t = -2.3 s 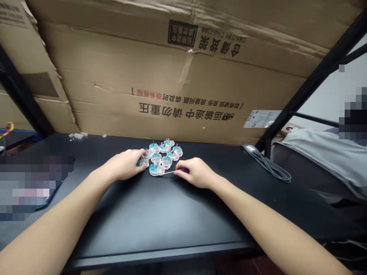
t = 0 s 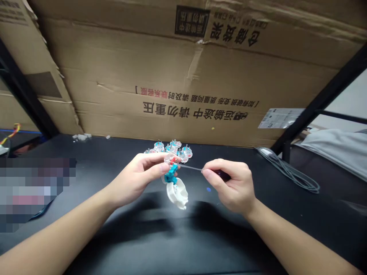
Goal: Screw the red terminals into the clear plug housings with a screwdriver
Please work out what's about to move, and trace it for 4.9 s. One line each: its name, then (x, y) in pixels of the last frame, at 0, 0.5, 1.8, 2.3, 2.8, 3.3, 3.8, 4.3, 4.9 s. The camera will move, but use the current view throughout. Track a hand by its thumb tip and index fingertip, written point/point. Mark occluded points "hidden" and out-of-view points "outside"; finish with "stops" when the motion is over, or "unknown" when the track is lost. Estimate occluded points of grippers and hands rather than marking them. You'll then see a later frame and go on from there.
screwdriver with red and purple handle: (205, 170) (205, 171) (208, 165) (208, 163) (206, 162) (205, 161) (205, 161) (207, 167) (203, 168)
clear plug housing with teal insert: (173, 176) (172, 172) (170, 164) (170, 162) (169, 161) (170, 162) (171, 164) (175, 176) (176, 175)
small red terminal: (174, 160) (173, 160) (170, 158) (169, 158) (168, 157) (169, 157) (170, 159) (176, 166) (177, 168)
left hand: (173, 166)/(183, 158) (176, 167)/(183, 160) (173, 168)/(178, 157) (170, 167)/(174, 152) (169, 165)/(172, 151) (171, 167)/(176, 152) (173, 169)/(178, 153) (176, 169)/(181, 173) (178, 174)/(184, 172)
right hand: (204, 170)/(204, 178) (203, 170)/(203, 178) (205, 165)/(212, 148) (216, 155)/(216, 143) (211, 162)/(211, 149) (206, 165)/(203, 162) (207, 166)/(203, 164) (208, 166)/(208, 175) (200, 169)/(210, 183)

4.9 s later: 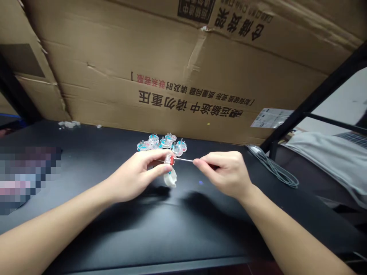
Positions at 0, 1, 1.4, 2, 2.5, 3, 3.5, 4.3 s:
screwdriver with red and purple handle: (197, 161) (207, 157) (208, 155) (199, 157) (190, 164) (191, 164) (190, 166) (183, 168)
clear plug housing with teal insert: (170, 167) (167, 162) (168, 163) (167, 161) (173, 170) (176, 176) (177, 179) hidden
small red terminal: (172, 160) (169, 156) (169, 156) (168, 152) (178, 169) (182, 175) (184, 181) (187, 190)
left hand: (173, 166)/(178, 164) (170, 165)/(174, 151) (171, 165)/(175, 151) (168, 161)/(173, 145) (174, 176)/(181, 161) (175, 178)/(181, 170) (177, 182)/(185, 171) unknown
right hand: (194, 162)/(203, 175) (206, 151)/(211, 140) (214, 146)/(216, 138) (203, 155)/(200, 146) (179, 167)/(179, 173) (178, 172)/(182, 179) (179, 175)/(181, 183) (182, 169)/(182, 177)

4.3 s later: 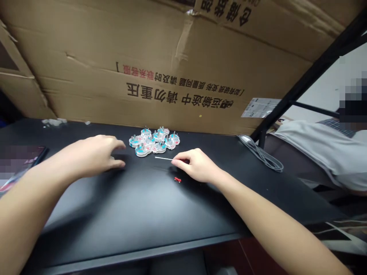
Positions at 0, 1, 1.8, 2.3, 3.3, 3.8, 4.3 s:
screwdriver with red and purple handle: (174, 160) (183, 153) (190, 153) (188, 155) (189, 152) (195, 150) (196, 145)
clear plug housing with teal insert: (143, 150) (150, 150) (165, 153) (162, 153) (164, 162) (158, 152) (157, 150)
small red terminal: hidden (156, 150) (162, 144) (161, 147) (163, 147) (155, 144) (155, 142)
right hand: (174, 161)/(175, 168) (180, 154)/(183, 163) (187, 152)/(191, 164) (184, 153)/(190, 166) (186, 152)/(194, 160) (194, 144)/(198, 133) (197, 146)/(208, 129)

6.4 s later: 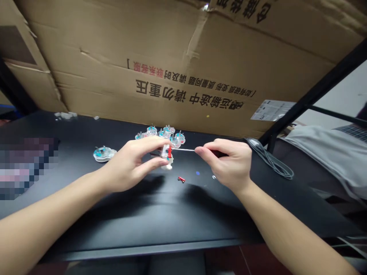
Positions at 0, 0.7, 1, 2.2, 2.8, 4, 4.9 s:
screwdriver with red and purple handle: (198, 150) (199, 150) (204, 150) (190, 149) (190, 155) (180, 160) (188, 152)
clear plug housing with teal insert: (166, 154) (164, 150) (168, 156) (162, 148) (172, 160) hidden hidden
clear plug housing with teal insert: (141, 137) (141, 137) (141, 137) (141, 137) (141, 137) (141, 137) (149, 145)
small red terminal: (170, 151) (166, 149) (168, 146) (166, 148) (177, 159) (173, 177) (173, 177)
left hand: (167, 160)/(174, 151) (164, 157)/(170, 145) (167, 154)/(173, 150) (163, 155)/(170, 141) (171, 168)/(180, 156) (142, 144)/(145, 136) (154, 153)/(157, 145)
right hand: (195, 147)/(200, 158) (198, 145)/(204, 137) (199, 152)/(209, 141) (195, 153)/(190, 153) (173, 161)/(175, 168) (178, 161)/(175, 166) (184, 151)/(185, 161)

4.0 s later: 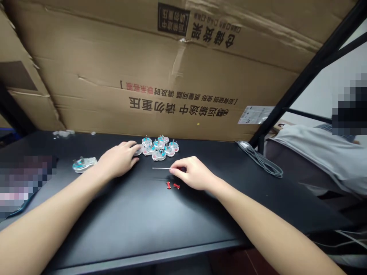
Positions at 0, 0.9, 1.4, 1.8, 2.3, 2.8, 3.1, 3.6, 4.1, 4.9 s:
screwdriver with red and purple handle: (173, 169) (179, 161) (184, 159) (183, 162) (181, 166) (182, 161) (187, 160) (189, 158) (190, 155) (188, 154)
clear plug housing with teal insert: (136, 150) (144, 157) (152, 156) (157, 166) (153, 160) (159, 172) (156, 159) (155, 161) (154, 158) (153, 156)
small red terminal: hidden (149, 157) (153, 156) (157, 154) (157, 159) (161, 156) (157, 153) (157, 155) (155, 151) (154, 150)
left hand: (138, 156)/(140, 148) (149, 164)/(152, 156) (156, 161)/(158, 146) (159, 161)/(167, 152) (156, 166)/(163, 155) (162, 159)/(168, 161) (158, 160)/(162, 148) (158, 161)/(162, 150) (158, 158)/(162, 148) (156, 158)/(159, 145)
right hand: (171, 170)/(169, 175) (175, 160)/(178, 169) (182, 157)/(184, 167) (180, 161)/(184, 171) (176, 164)/(182, 178) (181, 161)/(187, 166) (188, 151)/(185, 149) (193, 151)/(193, 141) (194, 154)/(199, 139) (193, 153)/(196, 141)

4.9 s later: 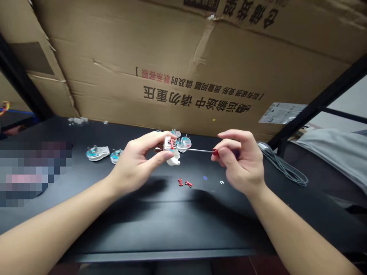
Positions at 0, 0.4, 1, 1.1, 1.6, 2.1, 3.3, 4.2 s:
screwdriver with red and purple handle: (210, 151) (211, 150) (208, 153) (210, 148) (202, 158) (208, 150) (205, 154) (202, 158)
clear plug housing with teal insert: (171, 150) (169, 148) (170, 149) (171, 149) (171, 155) (174, 157) (173, 154) (181, 164)
small red terminal: (172, 144) (168, 142) (170, 143) (170, 145) (175, 154) (174, 146) (174, 148) (186, 163)
left hand: (175, 152)/(177, 138) (173, 151)/(174, 137) (172, 153)/(175, 137) (173, 154)/(176, 138) (173, 162)/(180, 147) (179, 151)/(183, 149) (176, 155)/(178, 143) (187, 175)/(192, 159)
right hand: (216, 150)/(221, 137) (216, 153)/(224, 137) (210, 155)/(202, 154) (210, 153)/(204, 151) (202, 155)/(198, 164) (213, 149)/(208, 142) (211, 153)/(217, 141) (188, 163)/(189, 170)

